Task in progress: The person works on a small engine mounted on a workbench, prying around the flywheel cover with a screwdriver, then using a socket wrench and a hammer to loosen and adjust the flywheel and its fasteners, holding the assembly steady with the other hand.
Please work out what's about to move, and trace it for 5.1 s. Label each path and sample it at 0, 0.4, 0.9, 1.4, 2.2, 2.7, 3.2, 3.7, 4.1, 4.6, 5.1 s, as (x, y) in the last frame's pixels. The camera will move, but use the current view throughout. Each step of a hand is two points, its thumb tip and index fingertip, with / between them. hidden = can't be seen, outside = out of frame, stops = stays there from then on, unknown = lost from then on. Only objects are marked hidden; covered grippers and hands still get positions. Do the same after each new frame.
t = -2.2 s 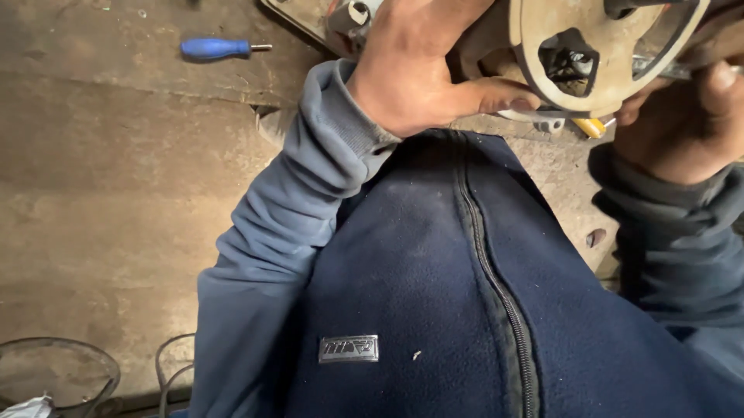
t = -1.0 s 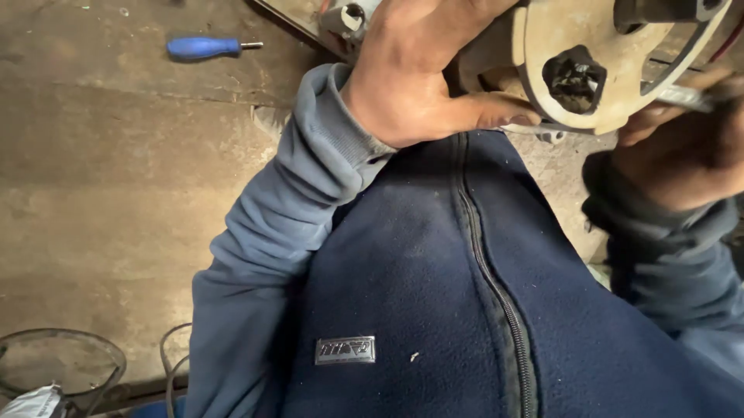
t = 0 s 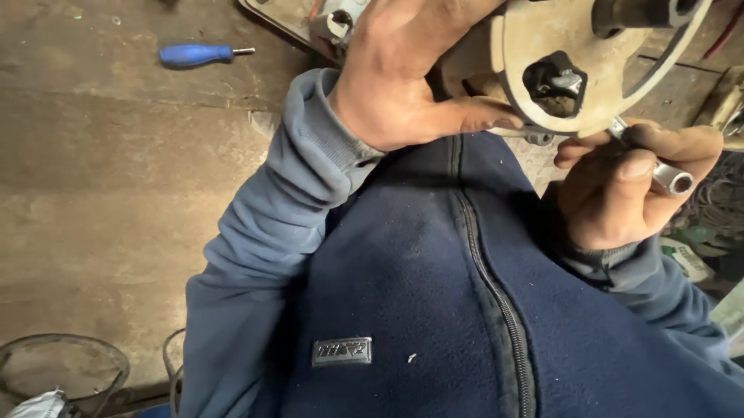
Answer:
silver socket wrench: (620, 130) (655, 70) (656, 57) (650, 122) (655, 54) (641, 116) (675, 39) (679, 30) (607, 133) (669, 39) (668, 28)
left hand: (474, 123)/(503, 1) (473, 127)/outside (479, 125)/outside (466, 118)/(498, 4) (478, 122)/outside (466, 103)/outside (453, 101)/outside (461, 103)/outside (453, 100)/outside (450, 105)/outside (457, 117)/outside
right hand: (642, 165)/(643, 146) (740, 85)/(693, 60) (702, 59)/(651, 57) (704, 135)/(702, 110) (698, 54)/(659, 58) (706, 121)/(692, 98) (725, 31)/(714, 3) (708, 18)/outside (641, 158)/(643, 145) outside/(726, 32) outside/(702, 8)

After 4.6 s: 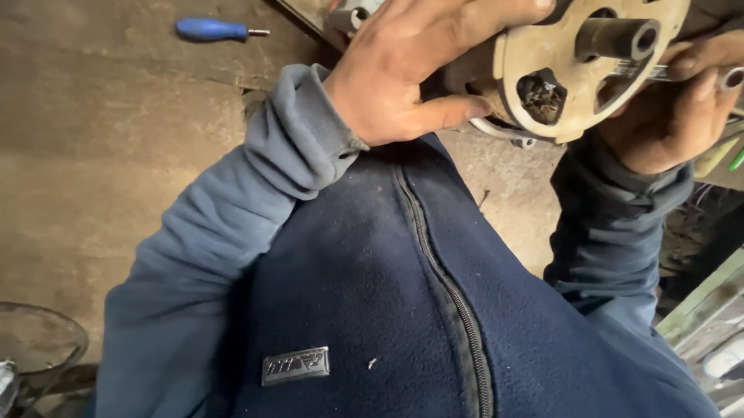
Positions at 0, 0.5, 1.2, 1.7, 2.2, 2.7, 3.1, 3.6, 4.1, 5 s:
silver socket wrench: (642, 72) (642, 63) (635, 84) (654, 71) (654, 63) (603, 137) (621, 126) (653, 71) (647, 73) (642, 96)
left hand: (459, 105)/(517, 19) (462, 117)/(497, 18) (454, 117)/(512, 8) (463, 122)/(515, 4) (458, 122)/(516, 4) (479, 119)/(528, 2) (463, 120)/(522, 5) (453, 125)/(507, 11) (457, 120)/(504, 16) (462, 128)/(512, 13)
right hand: (713, 83)/(687, 72) (706, 55)/(669, 49) (686, 76)/(685, 58) (722, 62)/(710, 33) (712, 49)/(709, 8) (630, 160)/(638, 144) (681, 149)/(660, 132) (716, 56)/(694, 46) (694, 67)/(687, 60) (656, 107)/(670, 83)

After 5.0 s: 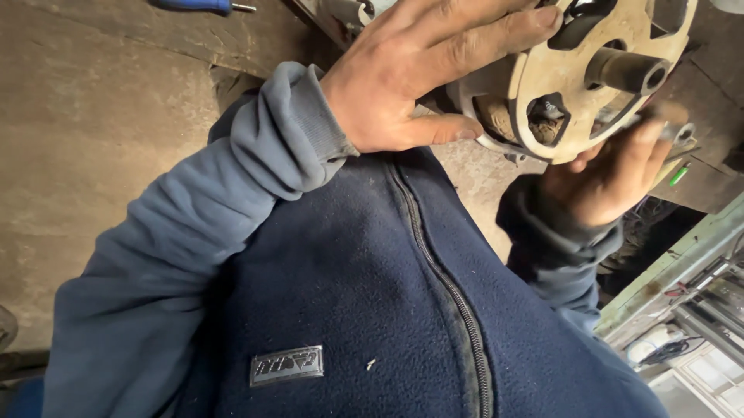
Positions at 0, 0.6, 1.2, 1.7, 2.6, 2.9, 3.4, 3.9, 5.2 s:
silver socket wrench: (622, 121) (617, 138) (646, 76) (625, 129) (637, 90) (634, 92) (593, 159) (605, 154) (596, 157)
left hand: (454, 137)/(523, 31) (450, 131)/(522, 30) (449, 135)/(507, 33) (453, 139)/(512, 32) (455, 135)/(514, 28) (453, 133)/(517, 23) (456, 131)/(524, 24) stops
right hand: (634, 133)/(648, 111) (661, 153)/(658, 141) (690, 77)/(695, 35) (645, 146)/(652, 115) (690, 85)/(691, 57) (672, 94)/(675, 80) (617, 198)/(622, 175) (642, 194)/(641, 166) (639, 191)/(622, 162)

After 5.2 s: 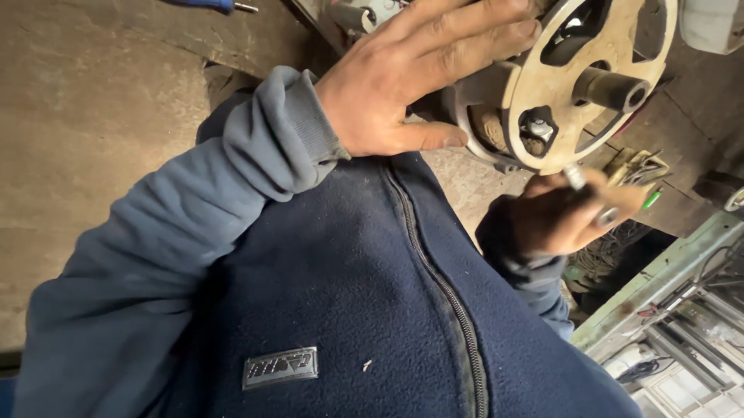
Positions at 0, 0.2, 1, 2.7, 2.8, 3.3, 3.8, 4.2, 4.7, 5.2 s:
silver socket wrench: (573, 174) (569, 183) (603, 111) hidden (568, 133) hidden hidden hidden (580, 103) (580, 103)
left hand: (449, 148)/(508, 39) (445, 148)/(511, 45) (455, 157)/(494, 54) (437, 155)/(453, 56) (434, 151)/(449, 57) (436, 141)/(447, 59) (440, 155)/(463, 132) (458, 170)/(503, 147) (484, 162)/(511, 107) (464, 169)/(496, 114)
right hand: (612, 208)/(597, 181) (590, 219)/(583, 211) (658, 108)/(665, 69) (615, 123)/(595, 118) (607, 166)/(597, 142) (622, 172)/(601, 155) unknown

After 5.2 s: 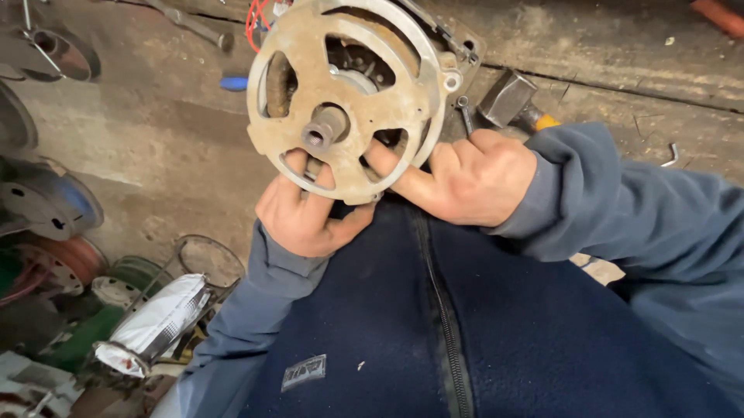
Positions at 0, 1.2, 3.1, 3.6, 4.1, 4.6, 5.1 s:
silver socket wrench: (468, 124) hidden hidden (444, 214) (489, 188) (475, 153) (449, 115)
left hand: (365, 197)/(336, 151) (372, 180)/(331, 143) (260, 239)/(264, 232) (264, 239)/(272, 231) (290, 233)/(280, 236) (325, 175)/(343, 113) (327, 167)/(344, 112)
right hand: (412, 166)/(369, 141) (419, 178)/(373, 142) (435, 193)/(446, 190) (443, 238)/(438, 218) (511, 236)/(513, 206) (521, 167)/(495, 142) (450, 136)/(440, 108)

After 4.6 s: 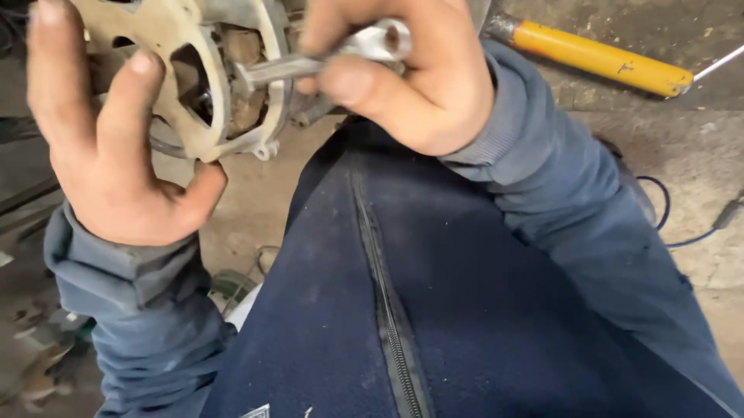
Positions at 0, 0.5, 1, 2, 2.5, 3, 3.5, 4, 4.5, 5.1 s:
silver socket wrench: (312, 65) (263, 22) (257, 6) (292, 133) (313, 103) (261, 86) (255, 49) (307, 140) (335, 178) (370, 91)
left hand: (205, 146)/(150, 55) (206, 136)/(145, 52) (195, 129)/(148, 46) (210, 141)/(171, 76) (218, 144)/(162, 100) (264, 168)/(225, 167) (255, 155)/(211, 118) (234, 159)/(200, 118) (211, 163)/(179, 135) (240, 193)/(216, 156)
right hand: (357, 63)/(336, 42) (280, 51)/(261, 17) (268, 36)/(246, 17) (285, 157)/(292, 140) (346, 112)/(339, 83) (278, 81)/(287, 67) (271, 42)/(282, 26) (319, 168)/(339, 151) (334, 222)/(348, 207) (356, 101)/(397, 106)

